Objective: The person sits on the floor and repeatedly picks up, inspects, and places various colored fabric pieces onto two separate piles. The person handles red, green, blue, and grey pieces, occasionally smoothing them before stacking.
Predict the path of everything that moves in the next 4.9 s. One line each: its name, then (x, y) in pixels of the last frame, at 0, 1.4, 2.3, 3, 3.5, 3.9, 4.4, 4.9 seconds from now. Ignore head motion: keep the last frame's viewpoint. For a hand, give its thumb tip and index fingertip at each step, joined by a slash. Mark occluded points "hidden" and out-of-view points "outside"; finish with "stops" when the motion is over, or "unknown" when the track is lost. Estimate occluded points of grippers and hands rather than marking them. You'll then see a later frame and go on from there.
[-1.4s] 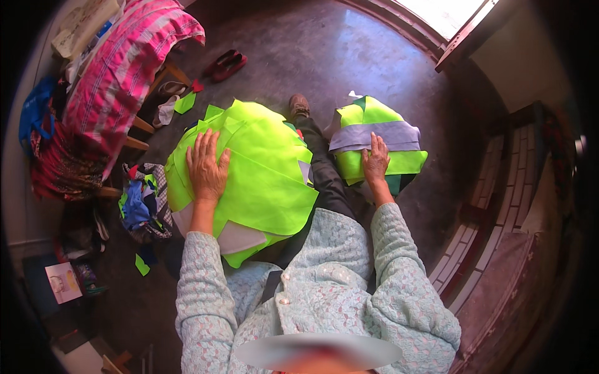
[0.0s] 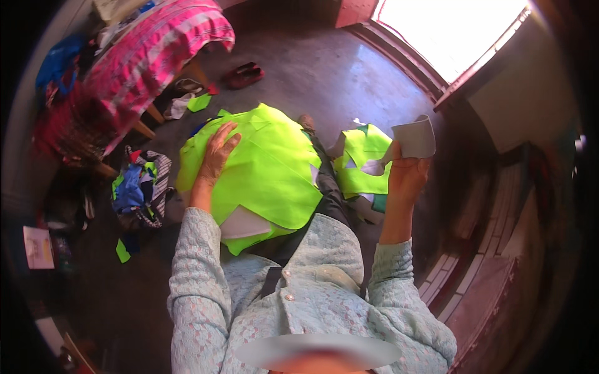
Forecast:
wide grey fabric strip: (410, 140) (234, 168) (219, 178) (213, 181) (217, 177) (223, 174) stops
narrow grey fabric strip: hidden (226, 192) (215, 200) (208, 204) stops
left hand: (239, 137)/(236, 125) (207, 195)/(200, 189) (191, 219)/(173, 198) (173, 219)/(158, 196) (179, 212)/(167, 198) (192, 211)/(183, 200) (195, 206)/(190, 201) (193, 202)/(188, 201)
right hand: (427, 153)/(423, 136) (271, 155)/(273, 149) (260, 167)/(267, 152) (268, 160)/(271, 153) (272, 154)/(276, 150) (273, 150)/(277, 149) stops

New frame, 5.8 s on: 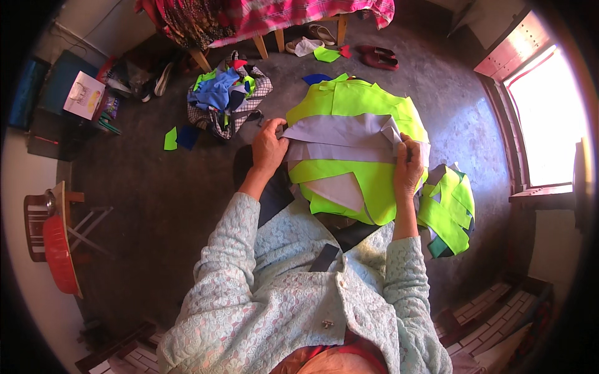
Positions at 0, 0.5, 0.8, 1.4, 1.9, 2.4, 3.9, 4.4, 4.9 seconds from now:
wide grey fabric strip: (340, 130) (340, 130) (349, 128) (354, 136) (341, 134) (356, 133) (367, 142) stops
long neon green fabric strip: (445, 226) (445, 226) (445, 226) (445, 226) (445, 226) (445, 226) (449, 234) (468, 222) (427, 88)
left hand: (287, 134)/(284, 123) (270, 135)/(271, 126) (266, 135)/(265, 125) (271, 145)/(271, 139) (267, 153)/(272, 137) (345, 138)/(346, 115) (351, 141)/(352, 118) (352, 143)/(352, 119) (360, 147)/(358, 121)
right hand: (402, 144)/(403, 144) (416, 143)/(412, 144) (431, 135)/(425, 136) (431, 140)/(427, 141) (383, 149)/(396, 128) (380, 154)/(392, 131) (444, 214)/(437, 210) (479, 230)/(473, 217) (400, 110)/(397, 111)

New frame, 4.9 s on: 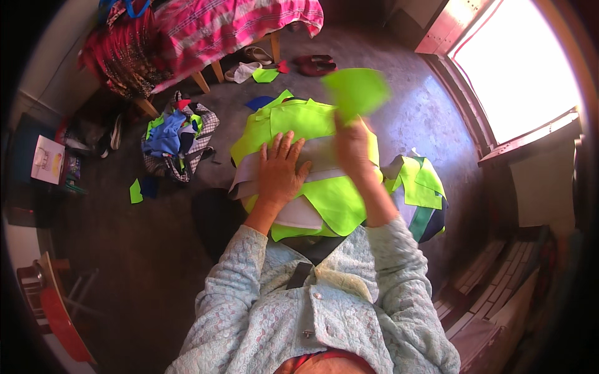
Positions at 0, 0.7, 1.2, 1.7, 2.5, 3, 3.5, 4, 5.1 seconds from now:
long neon green fabric strip: (357, 93) (301, 138) (295, 122) (288, 134) (312, 127) (333, 126) stops
wide neon green fabric piece: (420, 190) (420, 190) (420, 190) (420, 190) (420, 190) (420, 190) (424, 192) (421, 190) (438, 145)
left hand: (307, 165)/(300, 141) (307, 158)/(291, 149) (251, 118)/(251, 115) (234, 142)/(232, 142) (236, 142)/(225, 131) (295, 149)/(286, 124) (291, 150)/(283, 125) (291, 151)/(283, 126) (304, 147)/(293, 126)
right hand: (335, 122)/(333, 123) (337, 159)/(351, 133) (360, 131)/(355, 124) (339, 146)/(340, 124) (361, 134)/(359, 116) (390, 182)/(396, 170) (397, 193)/(415, 181) (413, 187)/(415, 176) (429, 147)/(432, 136)

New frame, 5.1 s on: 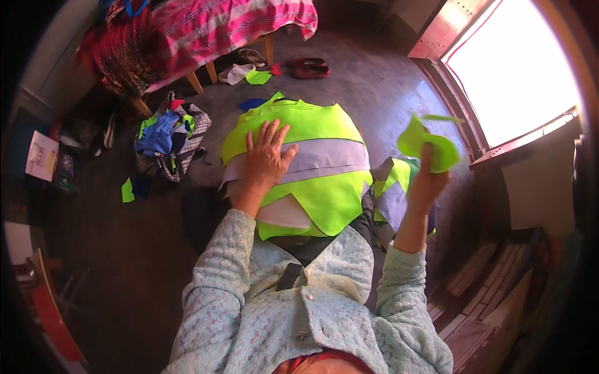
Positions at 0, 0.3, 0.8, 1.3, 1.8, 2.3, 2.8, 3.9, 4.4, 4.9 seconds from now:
wide neon green fabric piece: (427, 145) (297, 153) (300, 144) (298, 152) (291, 148) (266, 135) (264, 137) (287, 126) stops
tapered neon green fabric piece: (440, 122) (292, 199) (319, 201) (313, 198) (323, 190) (318, 164) (330, 157) (330, 158) (311, 158) (314, 158)
left hand: (293, 147)/(283, 126) (271, 137)/(277, 127) (289, 148)/(268, 129) (281, 157)/(264, 153) (272, 150)/(262, 151) (262, 151)/(239, 134) (295, 157)/(276, 134) (282, 165)/(267, 141) (272, 163)/(260, 140) (271, 163)/(259, 140)
right hand: (419, 147)/(422, 137) (306, 197)/(289, 182) (306, 198)/(310, 184) (308, 197)/(309, 185) (317, 190)/(317, 182) (320, 186)/(317, 172) (339, 165)/(335, 154) (371, 160)/(377, 147) (309, 175)/(317, 146) (379, 205)/(398, 189)

